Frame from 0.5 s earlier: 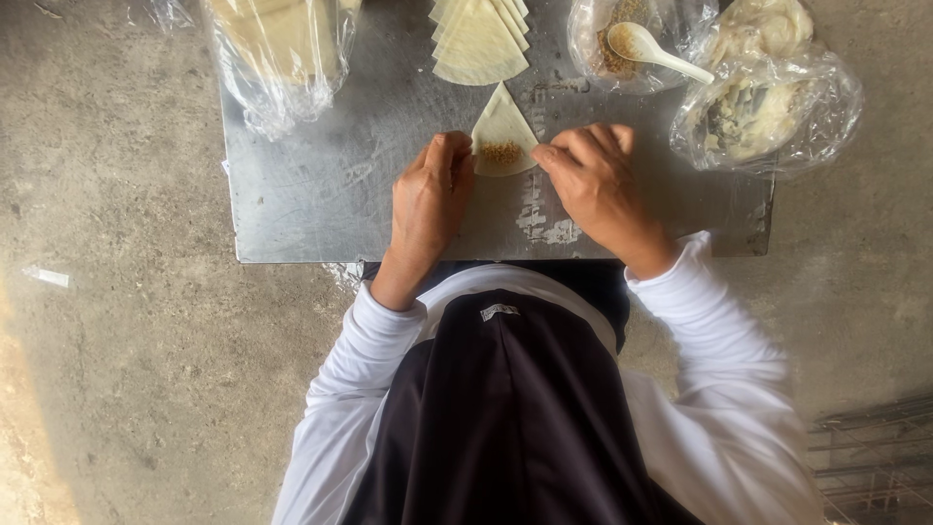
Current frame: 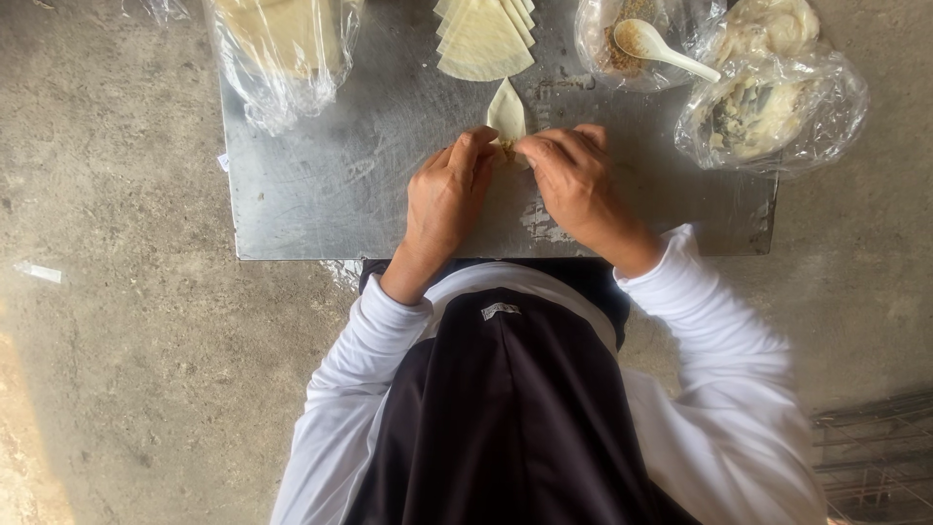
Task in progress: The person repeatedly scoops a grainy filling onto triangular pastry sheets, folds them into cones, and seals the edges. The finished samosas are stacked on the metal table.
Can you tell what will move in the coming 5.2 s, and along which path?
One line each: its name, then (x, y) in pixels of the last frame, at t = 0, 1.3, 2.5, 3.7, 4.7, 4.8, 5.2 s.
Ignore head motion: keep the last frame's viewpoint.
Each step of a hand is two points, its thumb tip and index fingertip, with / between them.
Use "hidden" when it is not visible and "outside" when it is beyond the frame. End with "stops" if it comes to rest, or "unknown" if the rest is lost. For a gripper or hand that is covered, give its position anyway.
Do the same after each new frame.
left hand: (493, 153)/(489, 134) (503, 165)/(496, 140) (498, 152)/(491, 141) (488, 124)/(480, 118) (493, 129)/(491, 116) stops
right hand: (530, 155)/(519, 144) (516, 162)/(508, 141) (505, 157)/(510, 143) (512, 137)/(514, 123) (518, 128)/(520, 114) (521, 145)/(521, 125) (518, 139)/(517, 101)

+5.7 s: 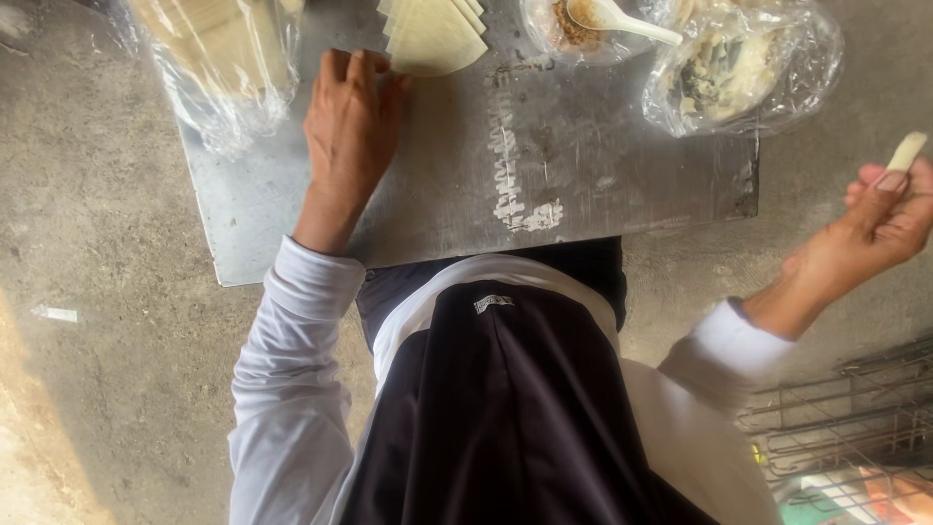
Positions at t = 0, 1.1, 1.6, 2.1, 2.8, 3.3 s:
plain triangular pastry sheet: (434, 39) (426, 25) (428, 17) (463, 81) (480, 120) (480, 120)
clear plastic bag of grainy brown filling: (580, 22) (580, 22) (580, 22) (580, 22) (580, 22) (594, 4)
left hand: (408, 79)/(384, 69) (386, 34)/(369, 16) (388, 48)/(378, 33) (405, 88)/(405, 77) (426, 91)/(418, 96) outside
right hand: (875, 165)/(877, 152) (476, 111)/(489, 62) unknown

